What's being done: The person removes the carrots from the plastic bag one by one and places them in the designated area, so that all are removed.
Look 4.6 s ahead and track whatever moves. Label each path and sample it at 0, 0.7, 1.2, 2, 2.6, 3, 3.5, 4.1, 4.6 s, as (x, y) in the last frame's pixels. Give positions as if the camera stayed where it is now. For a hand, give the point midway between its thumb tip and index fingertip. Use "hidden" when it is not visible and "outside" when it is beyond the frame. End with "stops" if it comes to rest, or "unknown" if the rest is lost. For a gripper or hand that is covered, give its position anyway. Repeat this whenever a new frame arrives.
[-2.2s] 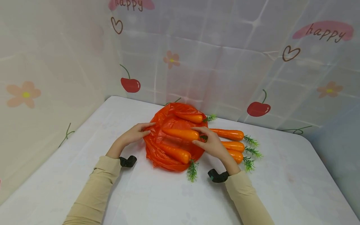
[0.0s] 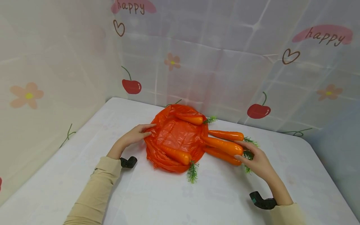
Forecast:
orange toy carrot: (224, 146) (231, 156) (226, 160) (228, 161) stops
right hand: (236, 149) (243, 158) (238, 161) (240, 163) (241, 165) (243, 164) (244, 162) (249, 150) (234, 135)

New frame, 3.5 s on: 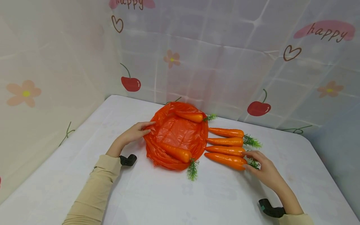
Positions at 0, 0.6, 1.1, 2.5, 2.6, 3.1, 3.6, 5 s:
right hand: (244, 160) (249, 148) (234, 133) (191, 144) (190, 146) (183, 154) stops

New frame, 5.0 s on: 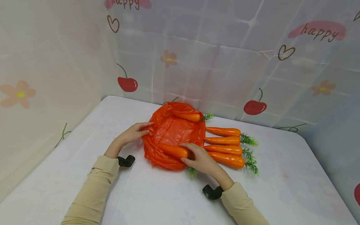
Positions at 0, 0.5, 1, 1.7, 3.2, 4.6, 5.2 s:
orange toy carrot: (174, 151) (174, 150) (174, 150) (176, 150) (175, 146) (197, 134) (213, 139)
right hand: (181, 153) (182, 151) (182, 150) (183, 150) (185, 147) (207, 136) (224, 143)

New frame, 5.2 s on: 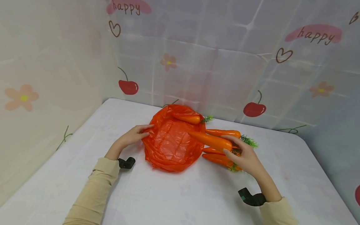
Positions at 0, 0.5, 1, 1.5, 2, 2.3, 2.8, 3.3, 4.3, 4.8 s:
orange toy carrot: (213, 141) (226, 154) (230, 163) (228, 170) (226, 171) (227, 171) stops
right hand: (224, 144) (237, 156) (242, 164) (240, 170) (238, 172) (239, 172) (241, 173) (242, 173) (245, 172) (245, 173)

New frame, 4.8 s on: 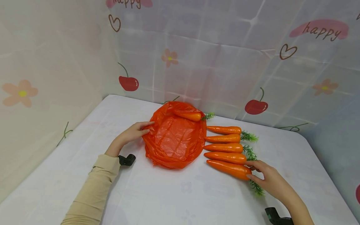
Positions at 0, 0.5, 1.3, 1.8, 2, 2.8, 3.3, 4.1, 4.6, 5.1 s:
orange toy carrot: (190, 116) (190, 116) (190, 116) (190, 116) (190, 116) (188, 115) (189, 119) (187, 119) (187, 121) (194, 126)
right hand: (246, 171) (246, 169) (214, 128) (197, 104) (195, 106) (194, 115) (195, 119) (194, 119) (195, 120) (203, 127)

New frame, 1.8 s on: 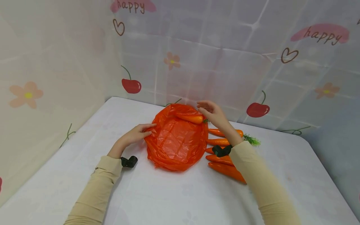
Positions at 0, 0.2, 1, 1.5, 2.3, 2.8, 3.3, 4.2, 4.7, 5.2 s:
orange toy carrot: (192, 118) (192, 118) (190, 117) (190, 121) (188, 121) (189, 123) (196, 128) (211, 149) (224, 159) (234, 172)
right hand: (199, 107) (197, 108) (195, 117) (197, 122) (196, 121) (197, 123) (205, 129) (222, 150) (236, 159) (247, 169)

